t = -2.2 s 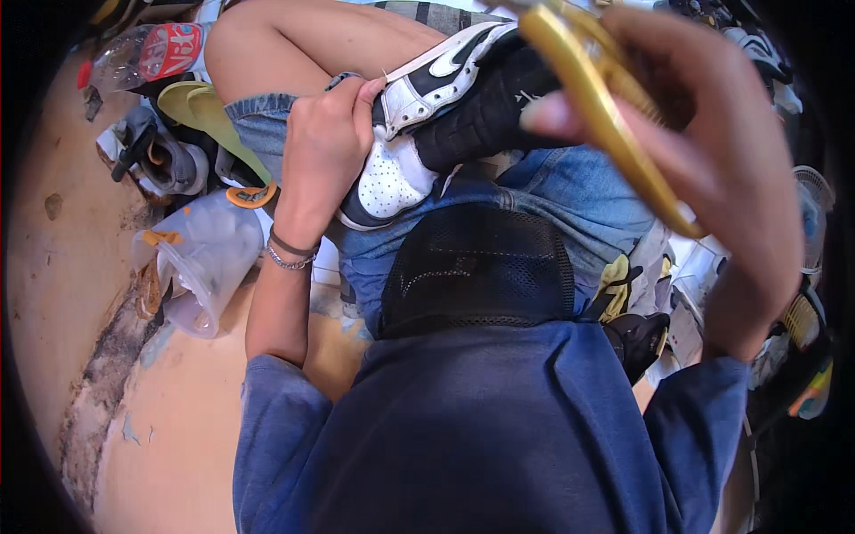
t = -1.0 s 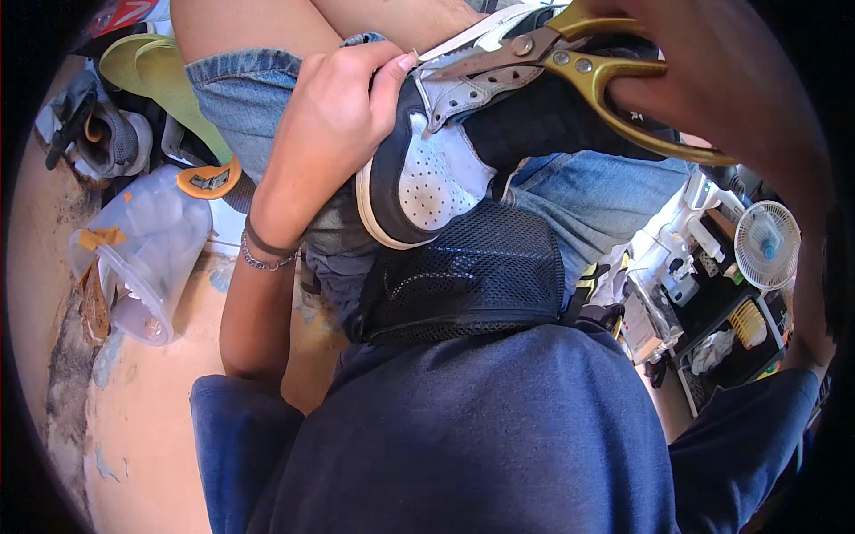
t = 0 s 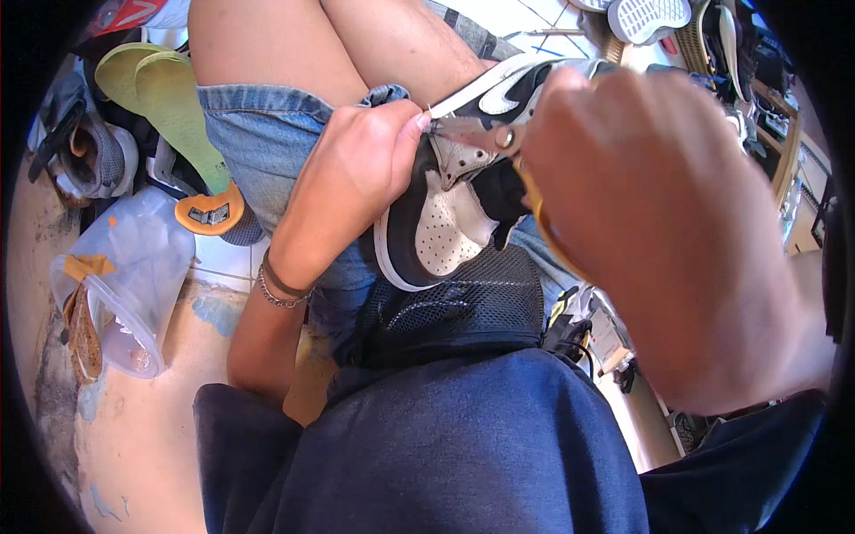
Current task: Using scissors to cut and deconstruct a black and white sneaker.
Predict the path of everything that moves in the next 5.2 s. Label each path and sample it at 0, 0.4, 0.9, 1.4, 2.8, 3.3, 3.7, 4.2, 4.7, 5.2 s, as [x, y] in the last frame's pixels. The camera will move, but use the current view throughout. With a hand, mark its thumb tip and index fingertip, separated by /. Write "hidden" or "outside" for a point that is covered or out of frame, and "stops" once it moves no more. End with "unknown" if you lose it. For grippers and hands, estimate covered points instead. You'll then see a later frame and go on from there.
black and white high-top sneaker: [470, 163] [461, 162] [493, 158] [497, 162] [483, 164] [513, 174] [508, 169] [471, 172] [387, 83] [484, 378]
gold-handled scissors: [510, 142] [509, 126] [544, 160] [541, 181] [530, 85] [570, 63] [573, 50] [534, 20] [551, 10] [551, 10]
left hand: [427, 118]/[421, 120] [403, 124]/[398, 131] [425, 111]/[417, 124] [426, 108]/[416, 108] [425, 103]/[417, 102] [496, 145]/[447, 118] [486, 132]/[452, 110] [424, 138]/[409, 116] [547, 115]/[526, 88] [248, 446]/[341, 330]
right hand: [577, 149]/[595, 143] [499, 160]/[590, 107] [548, 206]/[624, 175] [547, 228]/[602, 205] [507, 135]/[565, 83] [548, 107]/[561, 75] [567, 43]/[576, 38] [549, 36]/[563, 23] [593, 271]/[623, 127] [621, 328]/[610, 228]

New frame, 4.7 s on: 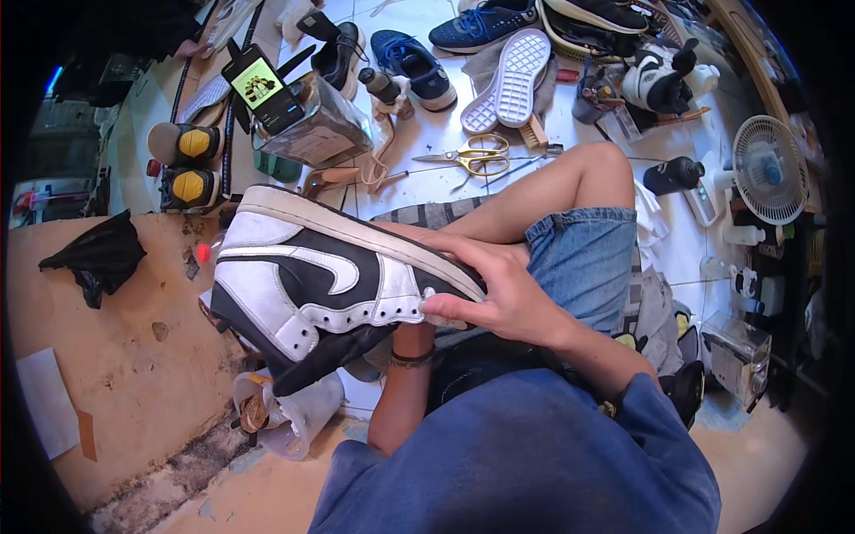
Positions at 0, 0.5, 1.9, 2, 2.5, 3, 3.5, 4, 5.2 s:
black and white high-top sneaker: [341, 283] [401, 374] [437, 348] [434, 350] [452, 370] [356, 308] [416, 321] [421, 317] [423, 305]
left hand: [440, 249]/[453, 234] [309, 388]/[352, 360] [447, 290]/[471, 282] [447, 293]/[471, 284] [468, 302]/[493, 300] [293, 292]/[317, 252] [431, 405]/[386, 318] [414, 410]/[370, 336] [348, 264]/[377, 286]
right hand: [428, 309]/[423, 240] [487, 333]/[457, 284] [444, 289]/[462, 280] [448, 283]/[459, 282] [538, 369]/[475, 313] [416, 417]/[381, 241] [438, 338]/[413, 292] [433, 361]/[414, 324] [419, 333]/[403, 281]

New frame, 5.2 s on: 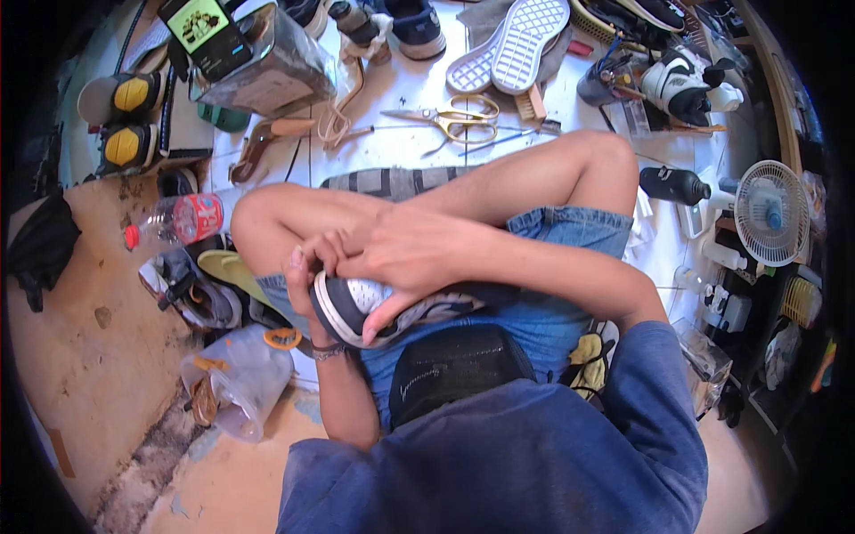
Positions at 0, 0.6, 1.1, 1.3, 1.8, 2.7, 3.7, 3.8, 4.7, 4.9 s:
black and white high-top sneaker: [381, 302] [374, 294] [391, 305] [393, 312] [420, 351] [458, 422] [452, 454] [448, 447] [469, 418] [487, 408]
left hand: [290, 251]/[325, 274] [300, 254]/[334, 278] [311, 276]/[354, 289] [307, 277]/[351, 290] [363, 334]/[381, 325] [393, 497]/[372, 485] [421, 521]/[388, 478] [418, 510]/[383, 471] [410, 488]/[396, 463] [407, 498]/[407, 466]
right hand: [375, 339]/[356, 270] [382, 346]/[397, 316] [394, 353]/[377, 279] [394, 354]/[380, 279] [445, 371]/[420, 340] [480, 466]/[482, 460] [511, 458]/[502, 434] [503, 454]/[495, 427] [537, 448]/[534, 420] [543, 457]/[537, 430]

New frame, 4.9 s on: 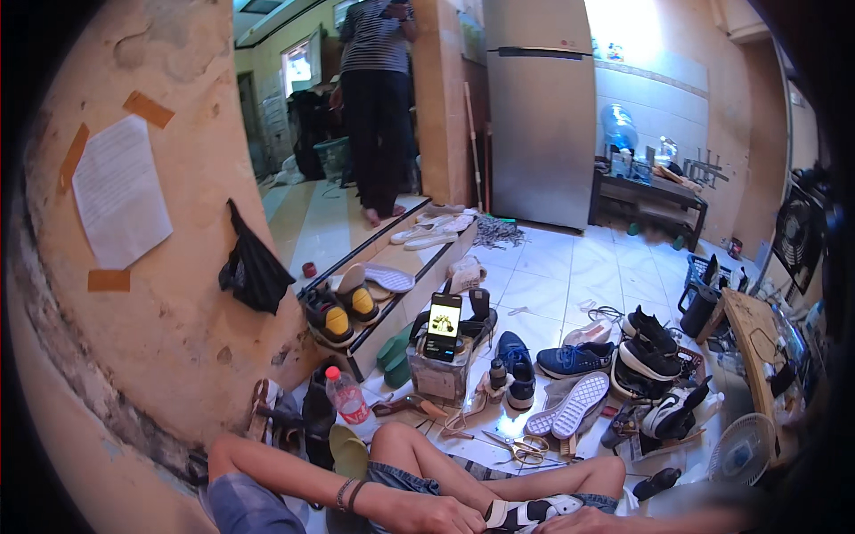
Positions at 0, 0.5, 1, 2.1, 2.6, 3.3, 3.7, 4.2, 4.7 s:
black and white high-top sneaker: [524, 514] [495, 527] outside outside outside [438, 533] [467, 519] [462, 525] outside
left hand: outside outside/[444, 528] [449, 506]/[453, 520] [342, 459]/[363, 485] [325, 474]/[362, 503] [389, 485]/[411, 499] [442, 496]/[440, 507] [417, 482]/[422, 501] [428, 503]/[426, 517]
right hand: outside outside/[503, 532] outside outside outside outside outside/[469, 530] outside outside

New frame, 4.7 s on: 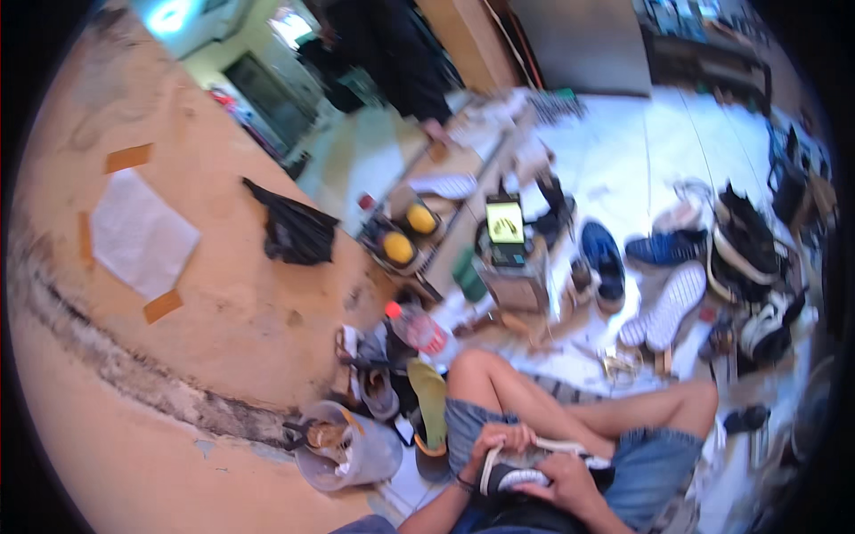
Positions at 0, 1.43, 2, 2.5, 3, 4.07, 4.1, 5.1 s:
black and white high-top sneaker: [528, 470] [524, 452] [531, 460] [525, 475] [533, 468] [534, 478] [537, 476] [553, 478]
gold-handled scissors: [615, 362] [615, 362] [615, 362] [615, 362] [615, 362] [615, 362] [615, 362] [624, 341]
left hand: [501, 435]/[502, 449] [520, 415]/[516, 435] [536, 468]/[531, 452] [514, 488]/[520, 468] [512, 470]/[521, 437] [517, 489]/[500, 489] [517, 488]/[500, 488] [511, 489]/[512, 485]
right hand: [519, 490]/[537, 474] [525, 439]/[529, 423] [530, 473]/[533, 453] [522, 489]/[526, 470] [516, 498]/[532, 477] [514, 503]/[530, 483] [517, 500]/[532, 480] [624, 361]/[634, 353]

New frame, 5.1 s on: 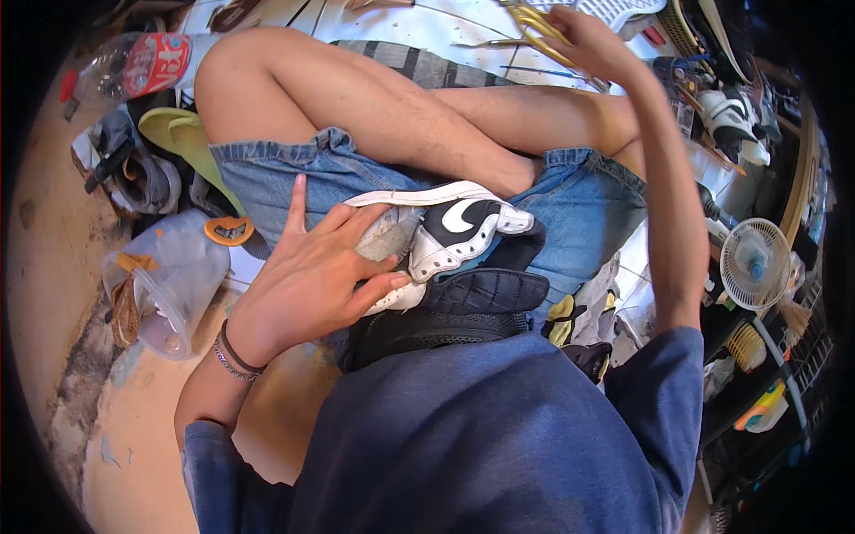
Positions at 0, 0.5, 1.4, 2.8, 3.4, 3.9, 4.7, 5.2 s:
gold-handled scissors: [528, 19] [545, 195] [520, 192] [505, 188] [520, 195] [519, 195] [545, 182] [526, 30]
left hand: [391, 284]/[388, 265] [400, 284]/[393, 261] [405, 285]/[389, 261] [400, 285]/[392, 260] [399, 288]/[393, 259] [405, 285]/[391, 259] [400, 283]/[388, 258] [396, 273]/[395, 247]
right hand: [533, 46]/[546, 40] [565, 261]/[590, 205] [545, 253]/[562, 190] [521, 237]/[568, 184] [540, 243]/[536, 185] [532, 241]/[544, 204] [556, 249]/[591, 190] [527, 47]/[551, 41]

